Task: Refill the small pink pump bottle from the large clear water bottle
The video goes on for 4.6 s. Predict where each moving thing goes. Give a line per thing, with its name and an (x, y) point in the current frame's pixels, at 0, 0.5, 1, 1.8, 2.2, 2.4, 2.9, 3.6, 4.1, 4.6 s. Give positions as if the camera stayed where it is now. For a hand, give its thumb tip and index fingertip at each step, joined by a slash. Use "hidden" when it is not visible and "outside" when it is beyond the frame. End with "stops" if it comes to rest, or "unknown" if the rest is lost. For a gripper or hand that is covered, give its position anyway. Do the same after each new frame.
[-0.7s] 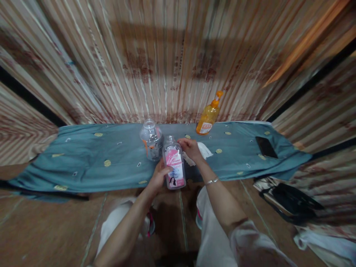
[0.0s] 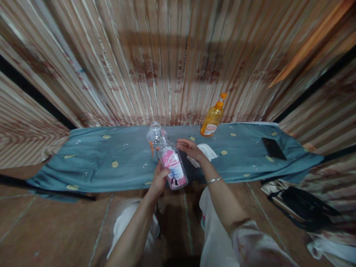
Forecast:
small clear bottle with pink label: (173, 164) (176, 159) (208, 138) (208, 136) (208, 136) (206, 136) (203, 138) (205, 139) stops
large clear water bottle with orange and silver label: (156, 141) (156, 141) (156, 141) (154, 140) (156, 135) (168, 134) (187, 133) (189, 135) (187, 131) (186, 132)
left hand: (171, 170)/(170, 158) (176, 165)/(173, 151) (152, 153)/(152, 162) (167, 156)/(154, 150) (169, 153)/(157, 145) (178, 154)/(166, 144) (190, 151)/(181, 142) (180, 150)/(180, 144) (181, 144)/(182, 144) (178, 143)/(180, 142)
right hand: (174, 147)/(175, 143) (176, 174)/(171, 162) (201, 147)/(201, 143) (201, 144)/(203, 142) (202, 142)/(203, 141) (201, 142)/(200, 141) (203, 142)/(200, 142) (203, 139)/(201, 141) (204, 140)/(200, 141) (205, 141)/(202, 143)

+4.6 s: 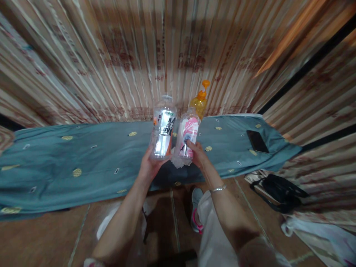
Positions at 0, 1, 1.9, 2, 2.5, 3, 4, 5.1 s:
small clear bottle with pink label: (188, 136) (186, 135) (187, 140) (187, 140) (184, 139) (181, 138) stops
large clear water bottle with orange and silver label: (164, 130) (157, 131) (149, 132) (147, 132) (144, 135) (138, 137) (129, 140) (129, 136)
left hand: (154, 143)/(158, 142) (141, 147)/(145, 142) (127, 144)/(133, 140) (125, 144)/(131, 139) (122, 144)/(123, 139) (115, 145)/(116, 139) (103, 145)/(103, 139) (104, 142)/(98, 131)

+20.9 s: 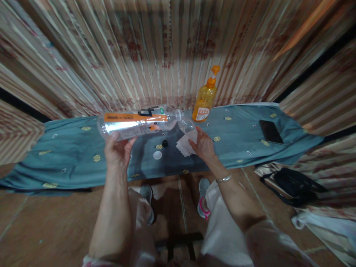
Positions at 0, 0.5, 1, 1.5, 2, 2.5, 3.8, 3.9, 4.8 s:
small clear bottle with pink label: (189, 128) (189, 128) (189, 128) (190, 127) (191, 125) (194, 122) (192, 124) stops
large clear water bottle with orange and silver label: (137, 123) (137, 123) (140, 123) (145, 123) (146, 122) (151, 120) (148, 120) (147, 120) (143, 122)
left hand: (119, 132)/(121, 133) (119, 132)/(120, 131) (120, 131)/(119, 126) (127, 130)/(127, 123) (129, 129)/(130, 125) (135, 125)/(135, 123) (130, 124)/(130, 122) (130, 124)/(130, 121) (125, 127)/(125, 125)
right hand: (190, 139)/(195, 127) (191, 139)/(195, 127) (190, 139)/(196, 127) (190, 138)/(197, 127) (192, 137)/(198, 126) (194, 133)/(201, 122) (192, 135)/(197, 123) stops

